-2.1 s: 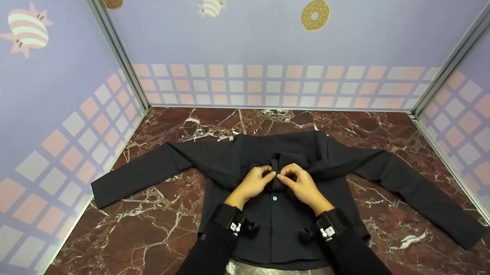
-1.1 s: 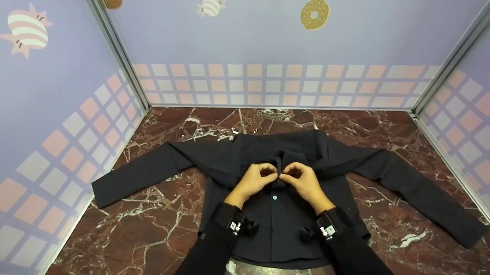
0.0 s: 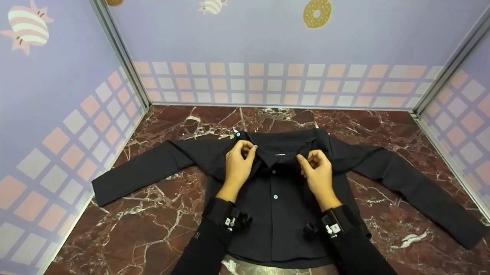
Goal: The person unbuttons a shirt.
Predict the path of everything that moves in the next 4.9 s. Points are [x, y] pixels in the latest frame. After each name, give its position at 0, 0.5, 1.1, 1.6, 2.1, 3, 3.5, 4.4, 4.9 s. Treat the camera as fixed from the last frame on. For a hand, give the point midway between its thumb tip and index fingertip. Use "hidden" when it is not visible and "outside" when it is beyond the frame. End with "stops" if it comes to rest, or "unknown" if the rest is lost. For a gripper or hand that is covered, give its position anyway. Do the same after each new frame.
left hand: [252, 144] [277, 183] [280, 157] [274, 169] [277, 176] [273, 169] stops
right hand: [300, 155] [295, 153] [310, 128] [294, 136] [279, 165] [277, 170] stops

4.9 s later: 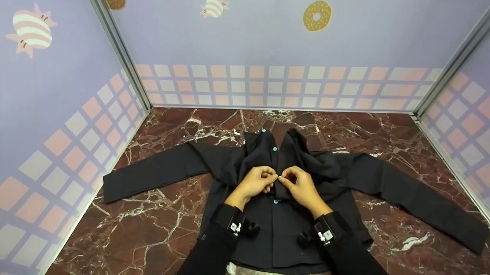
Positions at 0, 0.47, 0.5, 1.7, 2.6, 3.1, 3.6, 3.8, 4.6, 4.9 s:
left hand: [275, 174] [275, 172] [275, 172] [274, 171] [275, 171] [275, 173] [275, 172] [274, 172] [273, 169] [262, 156]
right hand: [278, 174] [278, 173] [278, 173] [277, 174] [278, 173] [279, 173] [278, 173] [279, 171] [280, 166] [301, 154]

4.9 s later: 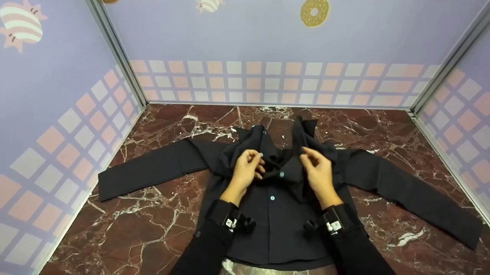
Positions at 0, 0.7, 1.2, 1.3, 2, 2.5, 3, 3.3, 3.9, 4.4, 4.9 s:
left hand: [259, 153] [274, 157] [278, 164] [276, 160] [272, 166] stops
right hand: [298, 150] [305, 146] [303, 145] [306, 142] [274, 166] [276, 168] [276, 168] [276, 168] [276, 168] [277, 168] [276, 173]

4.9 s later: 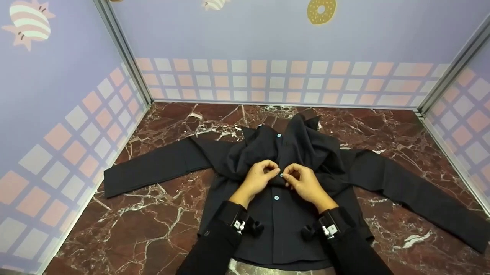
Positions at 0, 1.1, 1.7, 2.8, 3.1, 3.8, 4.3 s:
left hand: [277, 166] [278, 166] [279, 169] [278, 167] [277, 165] [266, 145] [280, 166]
right hand: [280, 172] [282, 169] [281, 170] [280, 170] [282, 170] [301, 149] [306, 152]

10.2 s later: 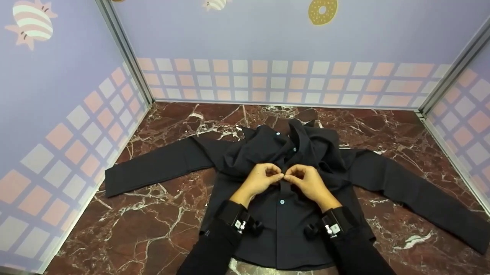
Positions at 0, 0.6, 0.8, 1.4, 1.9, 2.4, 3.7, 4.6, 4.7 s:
left hand: [280, 172] [280, 170] [280, 170] [280, 171] [266, 158] [280, 159] [280, 170] stops
right hand: [282, 173] [284, 171] [282, 171] [281, 166] [291, 154] [296, 150] [280, 169] [283, 174] [283, 174]

